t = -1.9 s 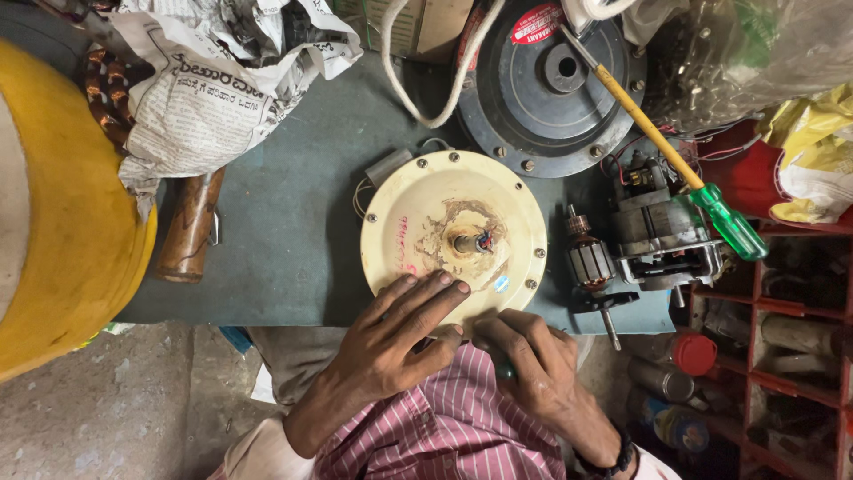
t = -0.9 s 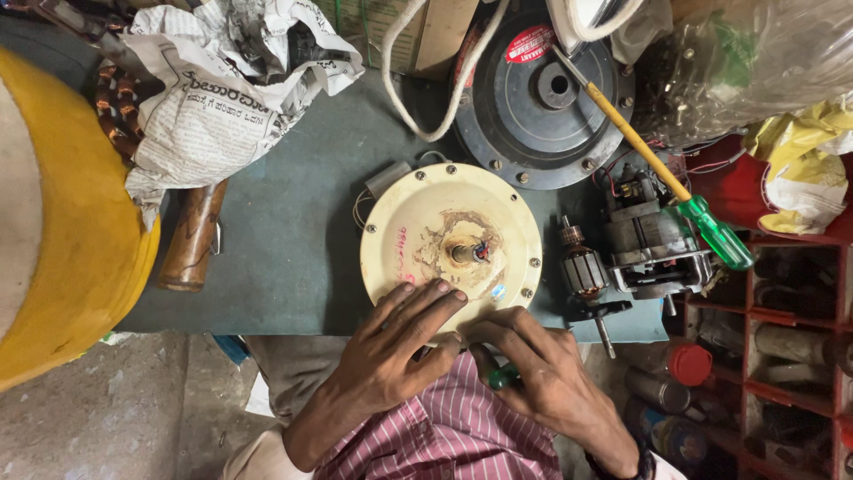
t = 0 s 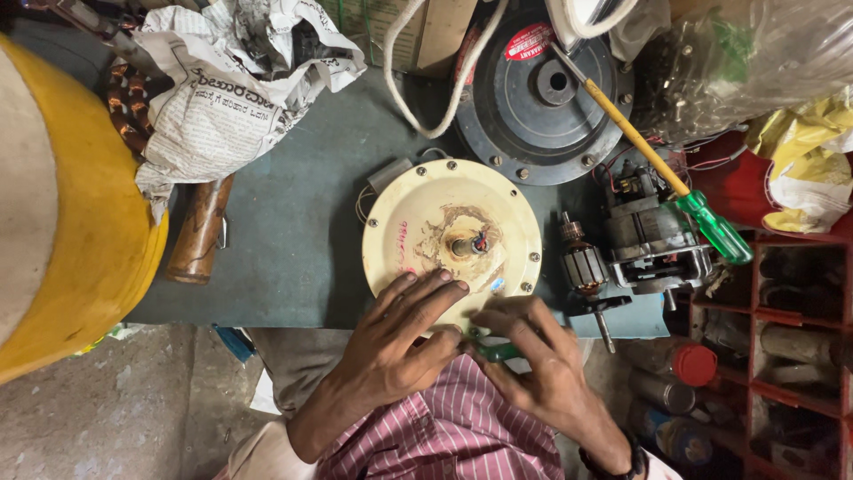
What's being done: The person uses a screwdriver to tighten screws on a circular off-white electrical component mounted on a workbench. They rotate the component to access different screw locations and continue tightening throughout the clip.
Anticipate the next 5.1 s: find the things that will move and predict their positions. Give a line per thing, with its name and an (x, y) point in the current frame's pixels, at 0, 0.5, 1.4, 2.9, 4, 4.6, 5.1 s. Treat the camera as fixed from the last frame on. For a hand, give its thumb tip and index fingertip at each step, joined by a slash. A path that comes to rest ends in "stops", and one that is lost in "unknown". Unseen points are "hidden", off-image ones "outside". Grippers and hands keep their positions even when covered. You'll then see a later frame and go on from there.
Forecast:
small green screwdriver: (493, 351) (507, 349) (526, 344) hidden (513, 354) (526, 367) (510, 356)
left hand: (453, 336)/(440, 339) (455, 334)/(441, 340) (479, 344)/(481, 322) (470, 355)/(476, 296) (475, 351)/(484, 315) (471, 344)/(479, 304) (471, 351)/(477, 310)
right hand: (484, 354)/(482, 325) (479, 348)/(485, 336) (528, 347)/(538, 329) (495, 358)/(461, 320) (518, 376)/(522, 350) (518, 413)/(508, 367) (510, 379)/(518, 341)

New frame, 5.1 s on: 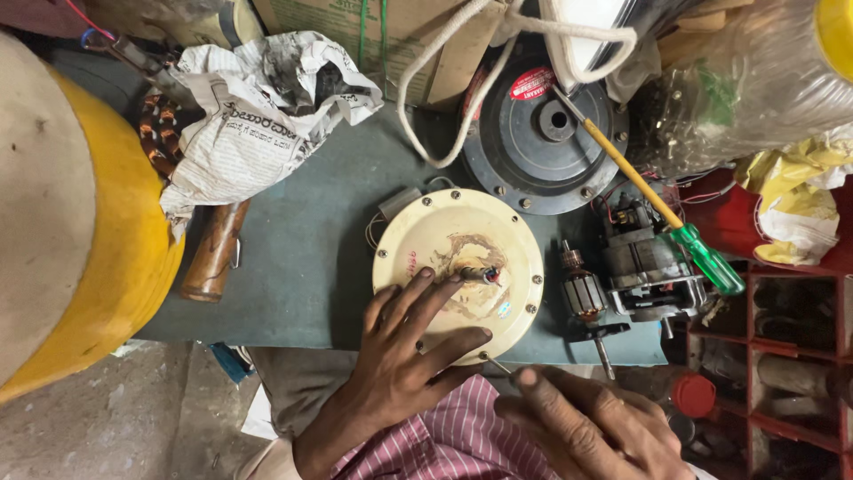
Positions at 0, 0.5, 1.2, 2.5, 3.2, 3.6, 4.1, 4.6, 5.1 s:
round off-white fan motor housing: (458, 275) (464, 274) (462, 273) (463, 274) (453, 272) (457, 271) (462, 278) (288, 334) (335, 340)
small green screwdriver: (517, 379) (508, 373) (507, 371) (572, 388) (605, 398) (593, 341) (548, 335) hidden hidden
left hand: (478, 373)/(484, 333) (478, 372)/(486, 334) (476, 375)/(484, 333) (506, 361)/(495, 281) (473, 374)/(488, 306) (479, 366)/(487, 303) (480, 279)/(480, 254) (265, 366)/(255, 343) (320, 349)/(332, 331)
right hand: (517, 401)/(525, 364) (518, 422)/(507, 393) (530, 425)/(517, 397) (580, 400)/(619, 364) (622, 380)/(634, 343) (580, 339)/(575, 305) (524, 324)/(546, 276) (521, 308)/(511, 280) (468, 255)/(450, 218)

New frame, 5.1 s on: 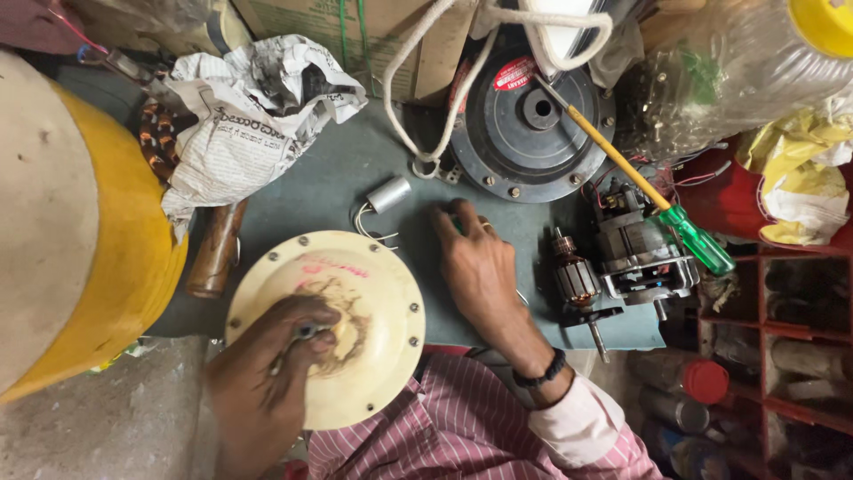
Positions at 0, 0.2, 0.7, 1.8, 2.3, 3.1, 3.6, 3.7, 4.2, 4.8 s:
round off-white fan motor housing: (325, 329) (358, 318) (400, 268) stops
small green screwdriver: hidden hidden (535, 328) (486, 343) hidden hidden hidden hidden hidden hidden
left hand: (311, 339)/(322, 320) (359, 315)/(360, 291) (436, 295)/(386, 258) (435, 358)/(421, 351) (436, 360)/(426, 350) (430, 357)/(430, 348) (432, 358)/(430, 349) (434, 357)/(428, 351) stops
right hand: (457, 246)/(436, 211) (473, 248)/(476, 232) (516, 327)/(507, 310) (476, 350)/(471, 328) (469, 351)/(470, 328) (463, 348)/(470, 329) (464, 346)/(472, 329) (463, 345)/(476, 330) (464, 347)/(468, 328) (466, 345)/(467, 326)

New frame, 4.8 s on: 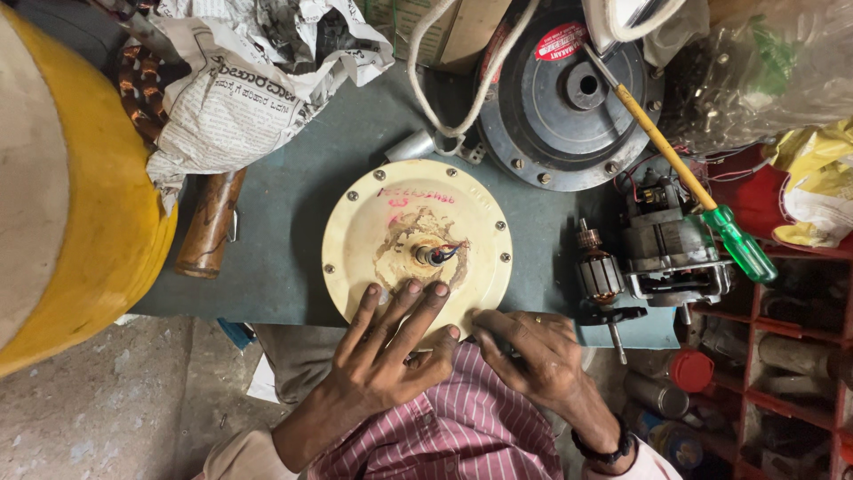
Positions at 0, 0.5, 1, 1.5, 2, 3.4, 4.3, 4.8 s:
small green screwdriver: hidden hidden (505, 346) (501, 346) (497, 346) hidden hidden (568, 347)
left hand: (449, 343)/(441, 335) (451, 346)/(441, 335) (448, 344)/(442, 332) (451, 344)/(445, 332) (451, 345)/(444, 334) (449, 340)/(447, 331) (461, 341)/(442, 334) (485, 317)/(481, 293)
right hand: (479, 333)/(482, 314) (478, 332)/(484, 318) (481, 332)/(482, 314) (483, 343)/(491, 316) (479, 338)/(489, 317) (481, 340)/(486, 316) (477, 334)/(488, 322) (595, 360)/(614, 326)

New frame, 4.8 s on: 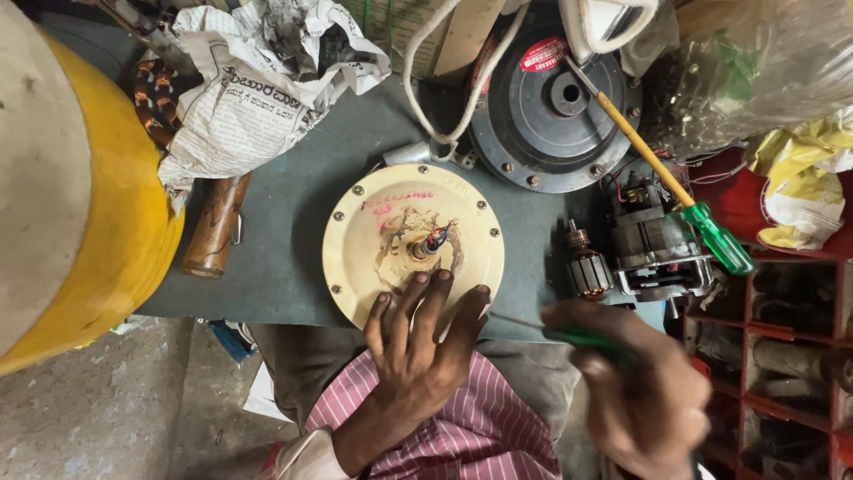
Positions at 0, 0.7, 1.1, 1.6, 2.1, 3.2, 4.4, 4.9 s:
small green screwdriver: (560, 333) (544, 313) (539, 312) (528, 320) (528, 317) (518, 316) (531, 321) (512, 315)
left hand: (482, 314)/(477, 291) (478, 316)/(479, 290) (478, 329)/(457, 280) (487, 320)/(458, 258) (485, 318)/(456, 256) (491, 327)/(460, 264) stops
right hand: (585, 345)/(602, 311) (535, 312)/(553, 272) (523, 324)/(541, 272) (509, 326)/(545, 275) (515, 317)/(551, 255) (514, 330)/(535, 292) (523, 331)/(557, 284) (533, 347)/(521, 311)

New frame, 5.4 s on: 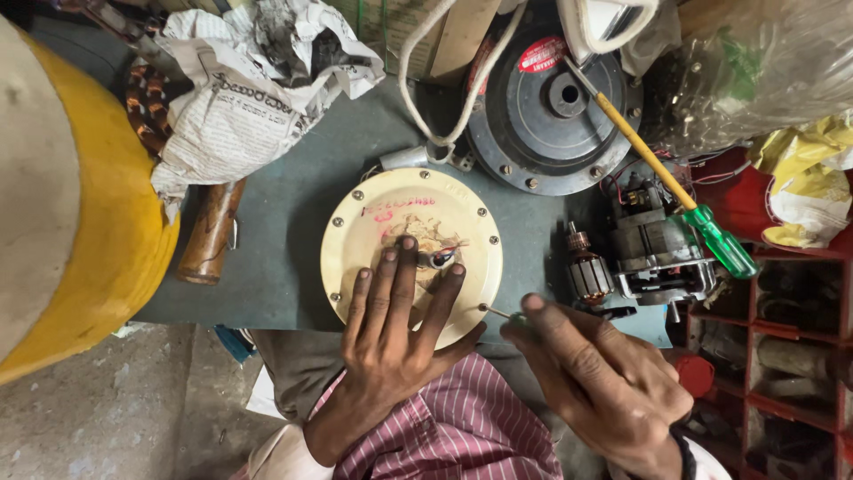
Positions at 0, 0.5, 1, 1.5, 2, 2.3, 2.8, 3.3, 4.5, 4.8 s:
small green screwdriver: (520, 321) (529, 325) (529, 335) (567, 311) (608, 321) (544, 234) stops
long yellow-shaft screwdriver with green handle: (666, 177) (666, 177) (666, 177) (666, 177) (666, 177) (666, 177) (666, 177) (666, 177) (527, 81) (501, 60)
left hand: (483, 324)/(457, 264) (484, 325)/(454, 266) (483, 326)/(454, 268) (487, 329)/(459, 270) (483, 327)/(422, 268) (430, 262)/(440, 223) (439, 254)/(413, 225) (419, 255)/(433, 219) (468, 252)/(416, 141) (466, 251)/(413, 142)
right hand: (522, 325)/(543, 280) (531, 333)/(548, 314) (525, 351)/(524, 338) (549, 311)/(588, 279) (594, 311)/(614, 297) (543, 265)/(542, 248) (666, 251)/(697, 216) (747, 248)/(775, 217) outside outside

